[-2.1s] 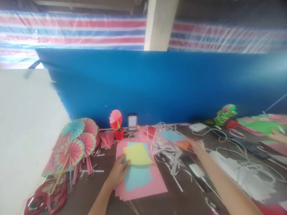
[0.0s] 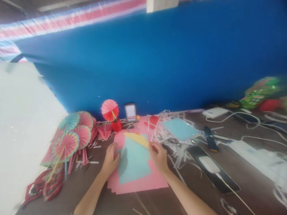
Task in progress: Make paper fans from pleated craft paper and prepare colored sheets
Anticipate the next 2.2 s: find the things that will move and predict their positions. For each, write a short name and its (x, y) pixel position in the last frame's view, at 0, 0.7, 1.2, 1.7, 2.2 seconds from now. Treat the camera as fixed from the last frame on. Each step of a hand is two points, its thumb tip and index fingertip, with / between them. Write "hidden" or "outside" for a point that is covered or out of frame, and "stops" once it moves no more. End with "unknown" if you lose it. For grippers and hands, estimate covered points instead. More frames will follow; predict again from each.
yellow paper sheet: (137, 140) (130, 150) (143, 139) (156, 128) (150, 135)
orange paper sheet: hidden (140, 141) (140, 137) (154, 112) (139, 138)
left hand: (117, 152)/(118, 144) (125, 155)/(127, 151) (133, 164)/(130, 151) stops
right hand: (151, 145)/(149, 146) (145, 151)/(141, 152) (147, 148)/(144, 147) (160, 141)/(159, 138) (146, 149)/(143, 149)

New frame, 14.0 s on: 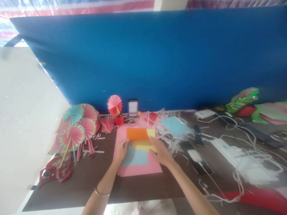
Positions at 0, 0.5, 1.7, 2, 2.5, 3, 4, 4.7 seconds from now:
yellow paper sheet: (144, 143) (143, 143) (148, 161) (145, 160) (141, 147) (139, 147) (138, 140) (138, 140)
orange paper sheet: (137, 134) (135, 133) (154, 121) (152, 130) (144, 128) (152, 123) stops
left hand: (128, 141)/(130, 141) (125, 140)/(127, 141) (150, 132)/(151, 132) (146, 147)/(146, 141) (136, 158)/(138, 158) (134, 158)/(137, 158) (132, 150)/(132, 151) (131, 148)/(129, 150)
right hand: (152, 149)/(149, 139) (155, 148)/(152, 148) (165, 178)/(157, 169) (158, 173)/(154, 173) (152, 137)/(149, 132) (149, 134)/(149, 130) (144, 148)/(146, 151) (144, 148)/(147, 150)

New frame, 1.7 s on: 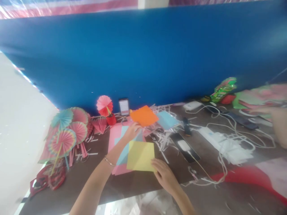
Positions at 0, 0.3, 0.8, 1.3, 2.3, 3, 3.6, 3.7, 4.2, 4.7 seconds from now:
yellow paper sheet: (141, 156) (138, 155) (134, 144) (132, 143) (131, 137) stops
orange paper sheet: (144, 116) (142, 125) (135, 124) (143, 119) stops
left hand: (140, 128)/(142, 127) (137, 143)/(138, 137) (129, 155)/(131, 155) (128, 155)/(131, 154) (125, 147)/(125, 149) (124, 145)/(123, 148) (125, 146)/(123, 148) (125, 146)/(123, 148) (123, 146)/(124, 145) (127, 151)/(132, 149)
right hand: (158, 170)/(150, 163) (150, 166)/(147, 167) (143, 133)/(141, 129) (140, 130)/(141, 126) (137, 145)/(139, 147) (137, 144)/(140, 146) (137, 144)/(140, 146) (137, 144)/(140, 146) (137, 145)/(139, 147) (137, 145)/(137, 147)

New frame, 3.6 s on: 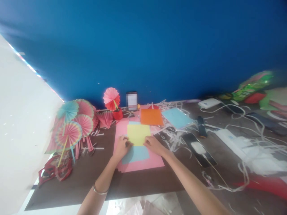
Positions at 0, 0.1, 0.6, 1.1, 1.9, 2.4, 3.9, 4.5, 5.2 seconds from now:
left hand: (132, 143)/(130, 146) (132, 143)/(130, 145) (131, 144)/(132, 142) (134, 149)/(139, 147) (136, 153)/(141, 145) (137, 153)/(141, 145) (128, 145)/(125, 139) (129, 144)/(127, 145) (128, 141)/(125, 142)
right hand: (145, 142)/(149, 145) (145, 143)/(149, 145) (146, 143)/(148, 146) (145, 143)/(145, 145) (146, 142)/(149, 146) (149, 143)/(151, 138) (155, 143)/(154, 140) (153, 144)/(154, 146) (153, 145)/(154, 141)

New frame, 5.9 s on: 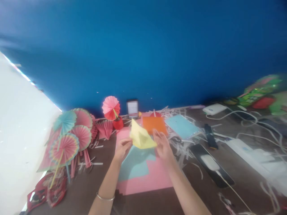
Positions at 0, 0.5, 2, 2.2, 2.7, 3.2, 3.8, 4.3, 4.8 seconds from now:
yellow paper sheet: (141, 137) (139, 135) (140, 132) (140, 131) (140, 134) (141, 133) (140, 132) (138, 134) (137, 133)
left hand: (131, 142)/(131, 140) (130, 138)/(129, 135) (130, 140)/(131, 137) (130, 139)/(130, 136) (133, 141)/(130, 135) (131, 141)/(127, 134) (130, 141)/(129, 142) (130, 141)/(129, 141) (132, 143)/(131, 143)
right hand: (156, 137)/(158, 135) (148, 142)/(148, 143) (153, 138)/(150, 134) (150, 140)/(153, 135) (152, 139)/(151, 137) (153, 138)/(152, 138) (154, 138)/(153, 136) (148, 141)/(148, 143) (146, 142)/(147, 144)

